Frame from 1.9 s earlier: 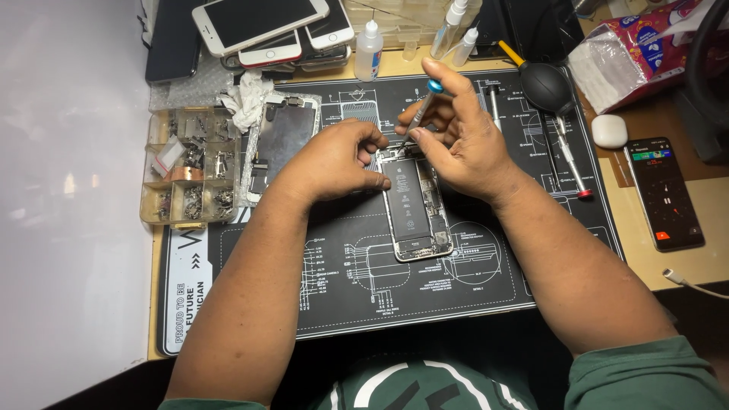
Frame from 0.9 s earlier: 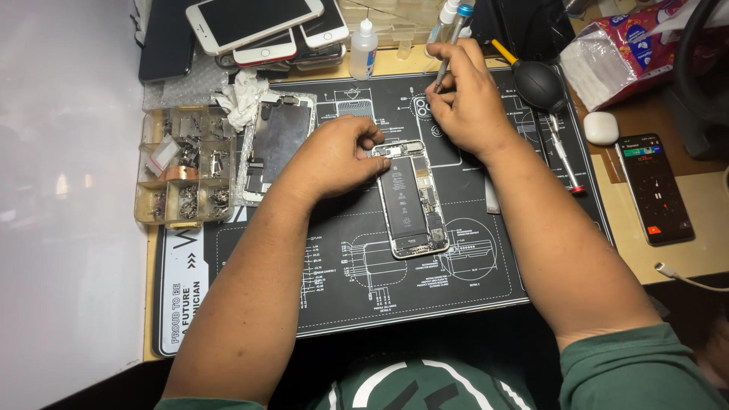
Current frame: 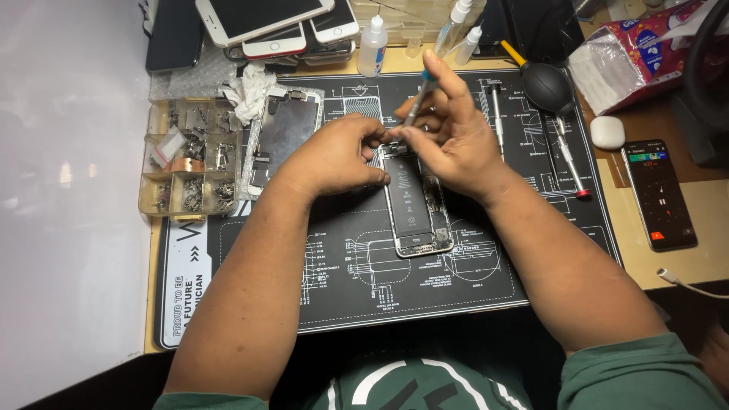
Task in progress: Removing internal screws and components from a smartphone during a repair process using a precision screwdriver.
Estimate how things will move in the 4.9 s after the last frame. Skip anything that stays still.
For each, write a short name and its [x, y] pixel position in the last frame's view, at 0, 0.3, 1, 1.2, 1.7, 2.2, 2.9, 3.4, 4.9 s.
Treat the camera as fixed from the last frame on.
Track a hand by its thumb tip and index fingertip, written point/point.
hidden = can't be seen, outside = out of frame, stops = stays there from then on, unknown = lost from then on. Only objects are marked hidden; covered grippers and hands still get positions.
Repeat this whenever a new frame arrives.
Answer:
blue-capped precision screwdriver: [416, 105] [404, 112] [395, 119] [393, 124] [395, 120] [394, 120] [431, 88] [400, 115] [445, 84]
left hand: [387, 182]/[388, 142] [387, 184]/[385, 149] [386, 182]/[384, 144] [388, 182]/[384, 145] [387, 186]/[382, 146] [387, 184]/[381, 153] [387, 176]/[387, 143] [364, 152]/[384, 145] [365, 151]/[386, 141]
right hand: [404, 134]/[432, 58] [393, 136]/[414, 63] [385, 134]/[386, 86] [381, 144]/[384, 91] [384, 133]/[385, 92] [384, 143]/[389, 88] [423, 109]/[449, 38] [400, 134]/[409, 65] [438, 100]/[472, 28]

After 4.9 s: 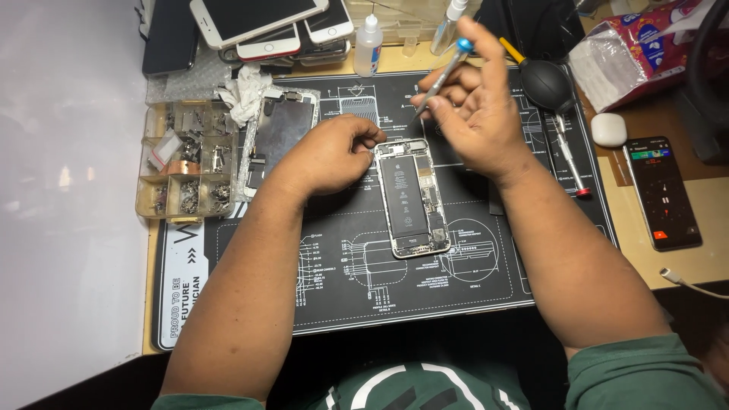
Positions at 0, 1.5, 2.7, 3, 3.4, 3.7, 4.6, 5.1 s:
blue-capped precision screwdriver: [440, 83] [468, 41] [477, 53] [440, 129] [437, 131] [441, 109] [457, 98] [515, 91]
left hand: [361, 151]/[383, 141] [370, 150]/[384, 141] [380, 111]/[378, 116] [388, 110]/[400, 108] [389, 119]/[388, 85] [383, 116]/[387, 91] [365, 130]/[377, 119] [369, 129]/[377, 122]
right hand: [433, 100]/[465, 26] [446, 78]/[444, 45] [464, 74]/[483, 16] [404, 127]/[401, 106] [411, 119]/[407, 115] [430, 109]/[424, 102] [449, 98]/[445, 96] [510, 96]/[511, 90]

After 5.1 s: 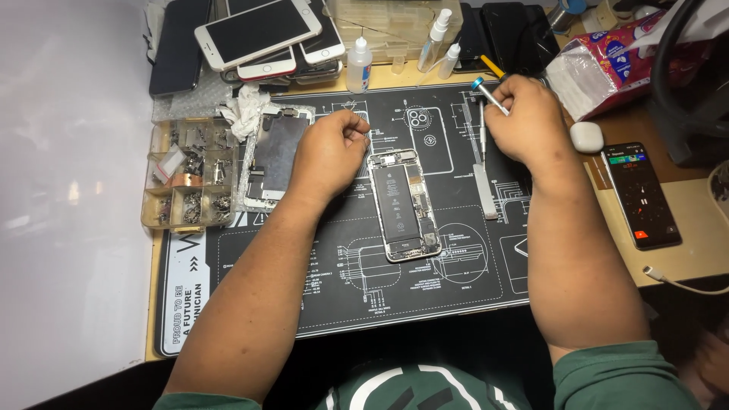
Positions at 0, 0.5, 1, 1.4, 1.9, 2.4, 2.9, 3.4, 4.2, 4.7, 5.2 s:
blue-capped precision screwdriver: [497, 104] [502, 132] stops
red-capped precision screwdriver: [552, 164] [552, 164] [552, 164] [552, 164] [562, 165] [562, 180] [421, 98] [398, 114] [378, 133] [378, 128] [381, 127]
dark metal tweezers: [531, 155] [531, 155] [531, 155] [531, 155] [527, 153] [515, 148] stops
black rubber air blower with yellow nozzle: [513, 82] [513, 82] [513, 82] [513, 82] [527, 104] stops
left hand: [361, 141]/[369, 135] [370, 134]/[363, 132] [367, 133]/[362, 135] [367, 141]/[362, 133] [369, 138]/[362, 137] [366, 136]/[359, 135] [359, 148]/[363, 151] [370, 189]/[372, 156] stops
right hand: [493, 108]/[494, 103] [496, 125]/[505, 126] [587, 118]/[591, 126] [550, 171]/[553, 159] [559, 151]/[529, 150] [569, 162]/[541, 142] [403, 121]/[404, 108] [388, 135]/[420, 63] [371, 139]/[372, 99] [374, 137]/[376, 92] [375, 146]/[380, 88]

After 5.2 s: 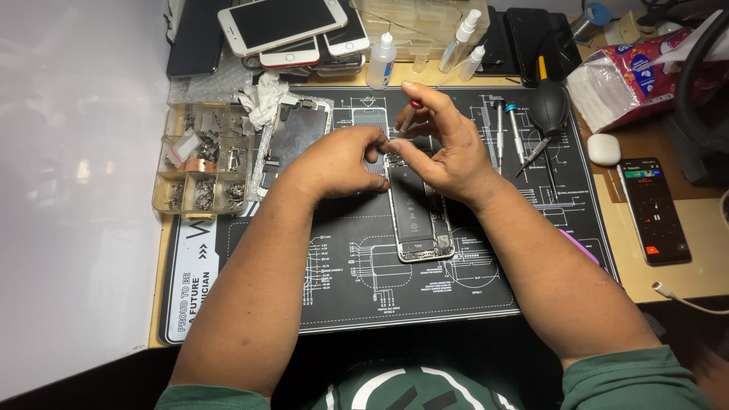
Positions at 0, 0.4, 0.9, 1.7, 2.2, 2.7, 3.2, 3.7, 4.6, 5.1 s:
red-capped precision screwdriver: [407, 124] [415, 117] [458, 73] [462, 74] [442, 102] [426, 111] [403, 125] [406, 126] [409, 122] [448, 86]
left hand: [387, 187]/[384, 154] [385, 187]/[386, 157] [391, 140]/[389, 125] [424, 143]/[413, 113] [380, 133]/[385, 126] [381, 152]/[384, 150] [380, 150]/[383, 151] [381, 144]/[385, 148] [382, 142]/[385, 147] [388, 138]/[394, 126]
right hand: [395, 143]/[406, 84] [406, 138]/[421, 78] [444, 85]/[439, 80] [451, 83]/[445, 83] [433, 114]/[427, 105] [417, 126]/[410, 123] [401, 136]/[398, 87] [407, 124]/[400, 90] [405, 140]/[408, 85] [437, 102]/[473, 43]

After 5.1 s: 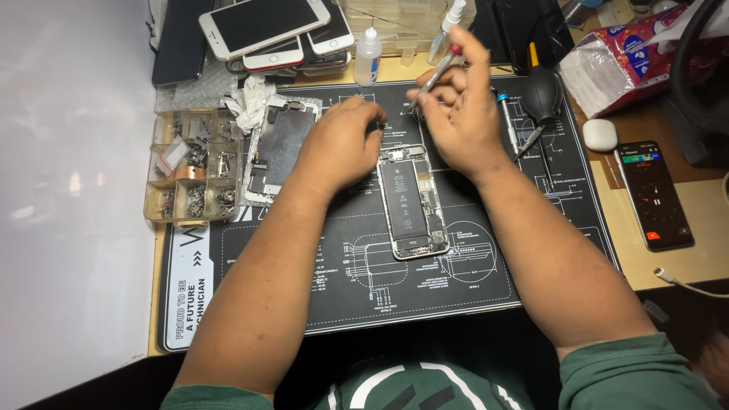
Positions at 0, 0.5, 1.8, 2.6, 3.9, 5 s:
red-capped precision screwdriver: [433, 79] [438, 71] [437, 72] [432, 82] [379, 127] [381, 120]
left hand: [377, 134]/[383, 122] [410, 138]/[405, 113] [415, 140]/[403, 109] [366, 123]/[371, 112] [366, 169]/[364, 153] [364, 148]/[365, 151]
right hand: [424, 96]/[456, 33] [434, 86]/[459, 26] [432, 88]/[457, 29] [419, 101]/[455, 34] [367, 143]/[371, 96] [375, 137]/[381, 85]

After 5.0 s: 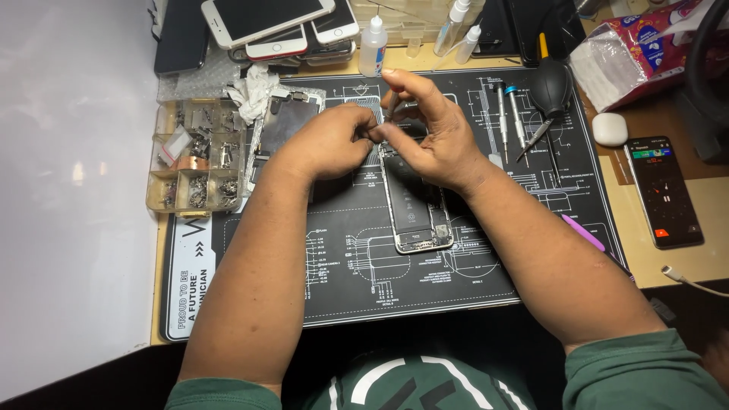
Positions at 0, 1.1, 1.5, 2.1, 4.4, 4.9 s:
red-capped precision screwdriver: [387, 110] [417, 89] [475, 52] [484, 51] [431, 97] [459, 89]
left hand: [369, 140]/[370, 143] [389, 146]/[384, 143] [396, 119]/[393, 118] [409, 101]/[407, 98] outside [384, 140]/[384, 135]
right hand: [381, 128]/[388, 75] [408, 105]/[438, 38] [464, 64]/outside [472, 67]/[510, 5] [422, 115]/[446, 48] [435, 100]/[466, 38]

